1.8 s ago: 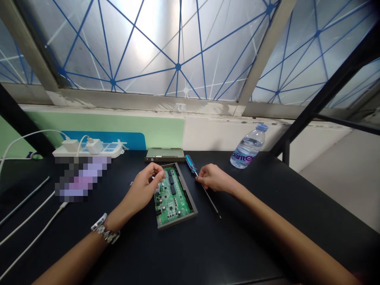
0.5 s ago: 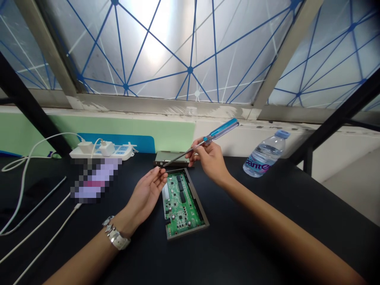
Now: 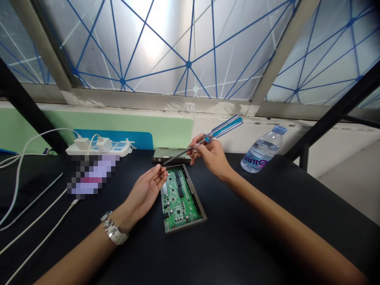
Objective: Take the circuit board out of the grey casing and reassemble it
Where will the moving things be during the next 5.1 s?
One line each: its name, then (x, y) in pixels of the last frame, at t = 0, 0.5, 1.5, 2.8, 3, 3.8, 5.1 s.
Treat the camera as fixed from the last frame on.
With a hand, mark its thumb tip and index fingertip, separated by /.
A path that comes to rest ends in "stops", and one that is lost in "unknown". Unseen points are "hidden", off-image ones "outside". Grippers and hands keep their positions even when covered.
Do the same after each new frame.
blue-handled screwdriver: (204, 140) (204, 134) (200, 135) (192, 141) (191, 141) (190, 139) (193, 141)
small silver screw: (162, 165) (169, 169) hidden hidden hidden hidden hidden
left hand: (159, 167)/(163, 167) (167, 168)/(169, 170) (178, 168)/(186, 168) (187, 171)/(191, 166) (191, 165)/(189, 167) (189, 167)/(193, 169) (192, 166)/(193, 162)
right hand: (193, 144)/(192, 147) (193, 138)/(193, 144) (191, 142)/(193, 148) (185, 150)/(190, 157) (186, 150)/(191, 157) (187, 155)/(186, 154) (189, 155)/(187, 154)

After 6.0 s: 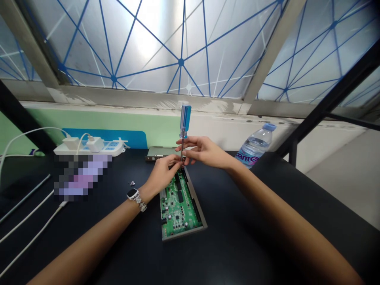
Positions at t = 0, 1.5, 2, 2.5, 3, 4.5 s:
blue-handled screwdriver: (183, 136) (186, 139) (186, 140) (185, 140) (186, 139) (194, 136)
left hand: (183, 162)/(186, 163) (185, 162)/(189, 164) (185, 163)/(188, 164) (182, 163)/(185, 162) (175, 166)/(179, 167) (138, 181)/(138, 183)
right hand: (183, 154)/(177, 146) (179, 149)/(182, 151) (185, 142)/(180, 140) (185, 144)/(186, 139) (184, 144)/(191, 140) (185, 134)/(189, 141)

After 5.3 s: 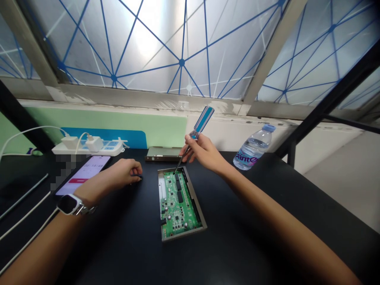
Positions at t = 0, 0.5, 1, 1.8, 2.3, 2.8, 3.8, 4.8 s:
blue-handled screwdriver: (194, 138) (193, 139) (199, 134) (200, 134) (200, 134) (201, 134) (197, 134) (196, 134)
small silver screw: (141, 177) (155, 174) (170, 171) (171, 170) (171, 170) (172, 169) (171, 172) (171, 174)
left hand: (139, 179)/(139, 177) (143, 178)/(143, 180) (170, 171)/(167, 171) (172, 172)/(168, 171) (173, 173)/(168, 171) (175, 176)/(170, 172) (172, 177)/(171, 178) (172, 177)/(171, 179)
right hand: (185, 136)/(186, 145) (183, 136)/(185, 147) (190, 129)/(193, 139) (192, 129)/(193, 140) (192, 129)/(193, 140) (192, 129)/(191, 142) (188, 132)/(190, 141) (185, 134)/(188, 141)

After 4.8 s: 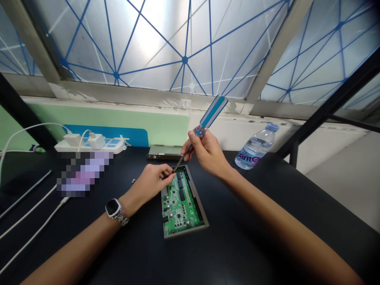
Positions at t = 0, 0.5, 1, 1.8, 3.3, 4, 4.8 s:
blue-handled screwdriver: (199, 132) (199, 133) (198, 133) (193, 135) (188, 138) stops
grey casing with green circuit board: (183, 202) (183, 202) (183, 202) (198, 204) (201, 203) stops
left hand: (174, 175)/(173, 178) (175, 175)/(173, 177) (175, 175)/(174, 176) (176, 169)/(180, 171) (187, 165)/(186, 165) (187, 166)/(187, 161) (187, 164)/(189, 164)
right hand: (188, 132)/(191, 139) (188, 132)/(192, 140) (185, 134)/(190, 144) (183, 137)/(189, 142) (178, 144)/(184, 148) (180, 153)/(177, 154) (179, 152)/(179, 149)

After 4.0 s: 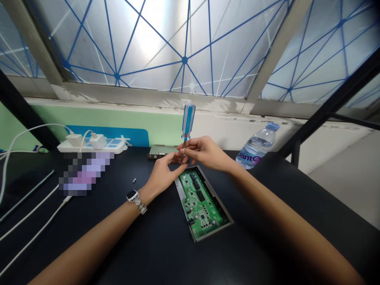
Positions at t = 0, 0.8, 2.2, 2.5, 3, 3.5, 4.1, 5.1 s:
left hand: (187, 165)/(188, 160) (187, 164)/(189, 163) (186, 163)/(190, 166) (188, 164)/(184, 159) (187, 163)/(188, 162) (186, 163)/(189, 164) (185, 164)/(189, 164) (178, 170)/(179, 172)
right hand: (180, 153)/(177, 153) (179, 151)/(179, 148) (183, 154)/(175, 148) (180, 152)/(182, 153) (179, 149)/(183, 150) (180, 149)/(185, 152) (186, 143)/(182, 140) (182, 141)/(191, 141)

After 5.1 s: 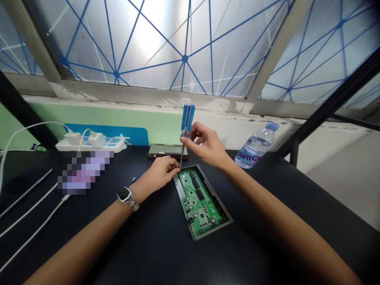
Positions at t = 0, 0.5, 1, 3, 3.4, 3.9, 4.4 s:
blue-handled screwdriver: (185, 137) (184, 137) (193, 131) (196, 136) (201, 136) (202, 136) (203, 134)
grey casing with green circuit board: (201, 202) (199, 203) (192, 192) (166, 197) stops
left hand: (178, 169)/(179, 171) (175, 170)/(180, 171) (163, 188)/(166, 171) (144, 171)/(141, 172) (167, 163)/(166, 169) (168, 163)/(168, 169) (169, 172)/(168, 167)
right hand: (182, 140)/(191, 139) (182, 139)/(191, 142) (192, 125)/(198, 127) (194, 128)/(199, 132) (192, 132)/(204, 130) (195, 130)/(204, 130) (196, 129)/(206, 129)

